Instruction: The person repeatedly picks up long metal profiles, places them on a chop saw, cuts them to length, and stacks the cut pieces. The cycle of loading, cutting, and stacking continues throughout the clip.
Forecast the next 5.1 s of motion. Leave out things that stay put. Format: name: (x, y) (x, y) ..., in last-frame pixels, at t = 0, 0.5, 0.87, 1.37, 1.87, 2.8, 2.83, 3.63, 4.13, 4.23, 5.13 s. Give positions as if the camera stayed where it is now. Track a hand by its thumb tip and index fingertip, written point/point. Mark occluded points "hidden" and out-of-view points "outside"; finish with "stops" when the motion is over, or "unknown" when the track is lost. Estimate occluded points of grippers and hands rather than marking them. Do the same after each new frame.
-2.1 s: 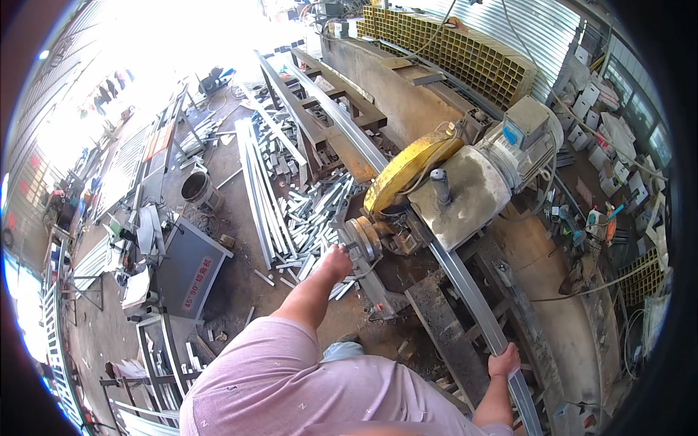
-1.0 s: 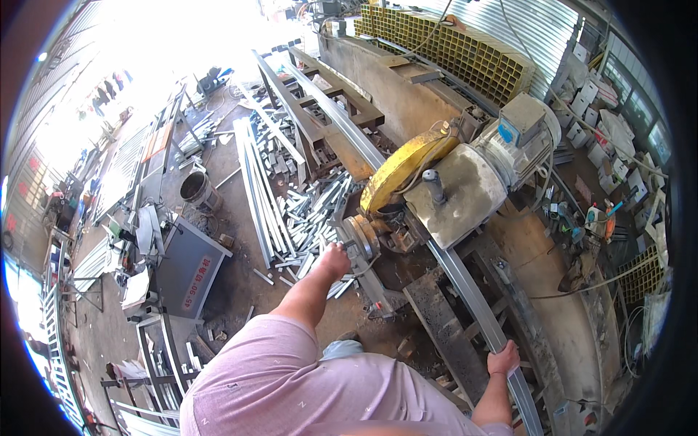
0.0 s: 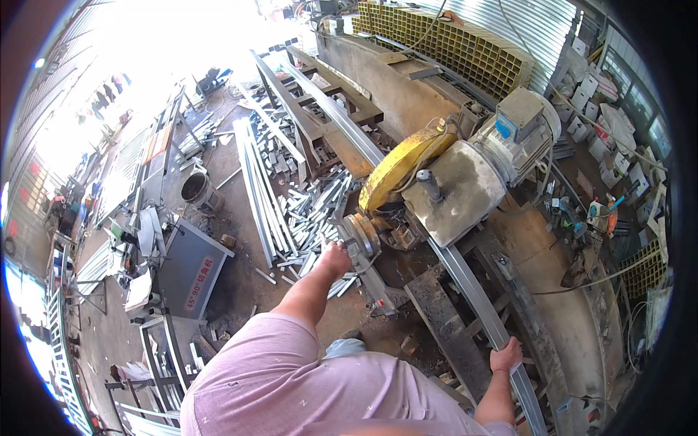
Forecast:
galvanized rectangular metal tube: (491, 323) (491, 322) (491, 322) (492, 324) (495, 332) (506, 352) (506, 352) (506, 352) (510, 365) (511, 367) outside
left hand: (342, 266)/(337, 264) (341, 266)/(337, 264) (342, 266)/(338, 264) (341, 266)/(337, 263) (338, 265)/(335, 261) (336, 270)/(334, 262) (336, 270)/(334, 262) (351, 265)/(348, 258) (441, 302)/(456, 263) (441, 302)/(457, 262) (433, 309)/(453, 307)
right hand: (501, 348)/(509, 342) (499, 348)/(509, 341) (499, 348)/(509, 341) (499, 348)/(509, 342) (495, 352)/(508, 341) (416, 418)/(427, 422) (411, 421)/(420, 425) (494, 412)/(485, 404) (523, 394)/(519, 381) (522, 394)/(519, 380) unknown

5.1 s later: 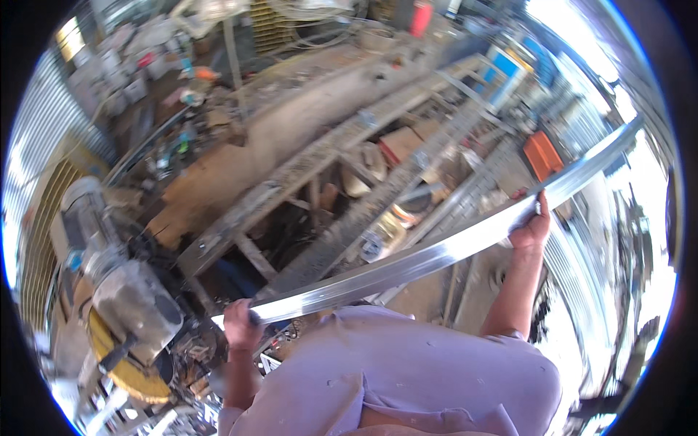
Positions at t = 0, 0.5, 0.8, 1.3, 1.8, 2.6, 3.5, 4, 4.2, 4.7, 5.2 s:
galvanized rectangular metal tube: (453, 249) (495, 324) (524, 325) (559, 305) (568, 294) (571, 253) (576, 266) (572, 266) (572, 266) hidden hidden
left hand: (256, 316)/(249, 300) (250, 304)/(248, 286) (269, 292)/(274, 269) (381, 255)/(389, 234) (449, 226)/(460, 211) (534, 232)/(540, 224) (538, 229)/(548, 214) (442, 248)/(436, 244) (432, 235)/(426, 228) (367, 318)/(359, 309) (328, 378)/(317, 382)
right hand: (540, 190)/(525, 187) (546, 300)/(532, 298) (533, 311)/(522, 309) (547, 297)/(539, 293) (557, 305)/(551, 303) (502, 337)/(494, 347) (481, 339)/(469, 352) (503, 328)/(497, 338) (513, 320)/(510, 326) (494, 320)/(490, 317) (456, 293)/(451, 294)

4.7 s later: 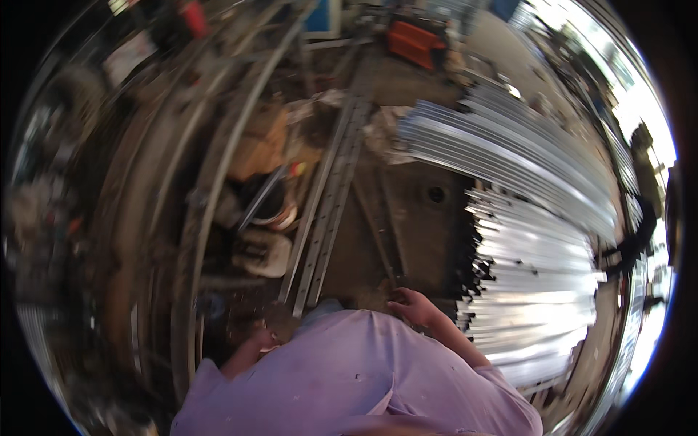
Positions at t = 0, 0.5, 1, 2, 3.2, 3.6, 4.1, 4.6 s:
left hand: (283, 342)/(276, 336) (282, 406)/(281, 410) outside outside outside outside outside outside
right hand: (387, 304)/(391, 294) (328, 293)/(330, 291) (276, 344)/(279, 337) (252, 379)/(252, 369) outside outside outside outside

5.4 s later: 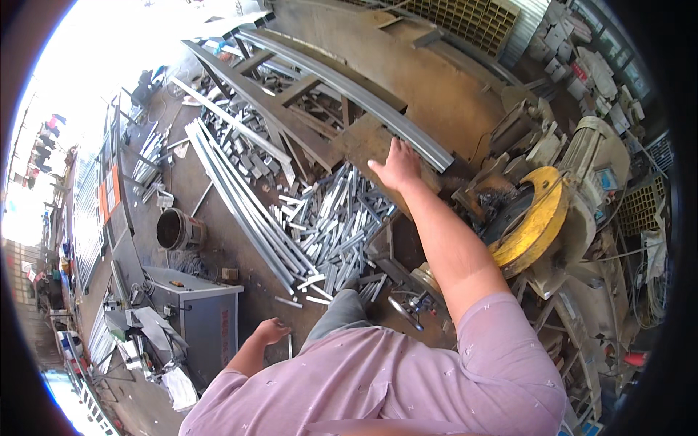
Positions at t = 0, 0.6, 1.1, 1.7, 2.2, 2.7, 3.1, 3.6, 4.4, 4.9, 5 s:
long galvanized metal tube: (234, 22) (234, 22) (225, 20) (233, 28) (252, 48) (263, 77) (303, 89) (342, 103) (352, 117) (363, 131) (362, 133)
left hand: (288, 330)/(279, 324) (276, 306)/(268, 305) (261, 315)/(257, 320) (257, 301)/(250, 305) (256, 272)/(249, 266) (288, 143)/(287, 102) (317, 130)/(326, 103) (348, 129)/(356, 109) (355, 142)/(363, 121) (364, 155)/(372, 135) (366, 157)/(374, 136)
right hand: (371, 162)/(396, 136) (287, 69)/(307, 42) (266, 27)/(273, 22) (275, 53)/(287, 40) (316, 101)/(335, 78) (384, 198)/(407, 175) (407, 214)/(430, 187) (406, 321)/(430, 325) (401, 314)/(422, 320) (397, 319)/(417, 317) (394, 320)/(415, 316)

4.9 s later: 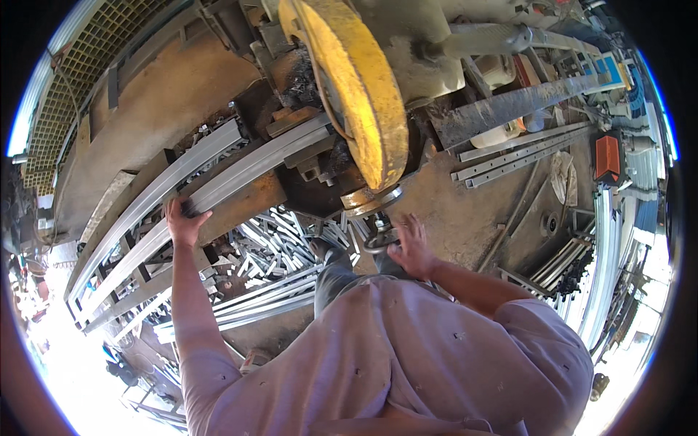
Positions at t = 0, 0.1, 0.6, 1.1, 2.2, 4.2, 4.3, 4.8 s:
long galvanized metal tube: (180, 210) (182, 211) (192, 202) (209, 188) (218, 178) (238, 181) (231, 183) (311, 127)
left hand: (207, 213)/(187, 199) (208, 212)/(189, 198) (212, 206)/(193, 191) (241, 182)/(219, 167) (187, 209)/(176, 190) (382, 294)/(369, 292) (387, 292)/(373, 292) (426, 277)/(412, 278)

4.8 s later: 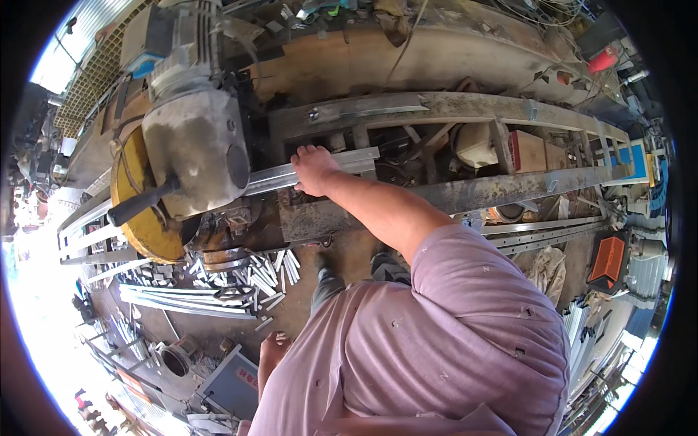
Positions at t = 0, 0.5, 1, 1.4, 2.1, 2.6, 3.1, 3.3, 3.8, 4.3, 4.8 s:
long galvanized metal tube: (180, 201) (264, 180) (325, 169) (358, 159) (450, 144) (474, 136) (440, 137) (381, 144) (350, 163) (286, 171) (261, 174)
left hand: (288, 339)/(281, 333) (296, 295)/(288, 284) (358, 188)/(359, 159) (373, 170)/(368, 146) (483, 150)/(477, 134) (496, 145)/(487, 129) (441, 148)/(444, 115) (381, 157)/(379, 129) (372, 206)/(374, 175) (287, 342)/(277, 334) (290, 362)/(282, 361)
right hand: (300, 187)/(301, 163) (442, 165)/(444, 142) (493, 177)/(504, 166) (485, 173)/(496, 173) (484, 174)/(494, 173) (480, 174)/(491, 172) (482, 170)/(492, 170) (482, 171)/(491, 172) (443, 168)/(459, 147) (418, 153)/(413, 137) (429, 150)/(424, 137)

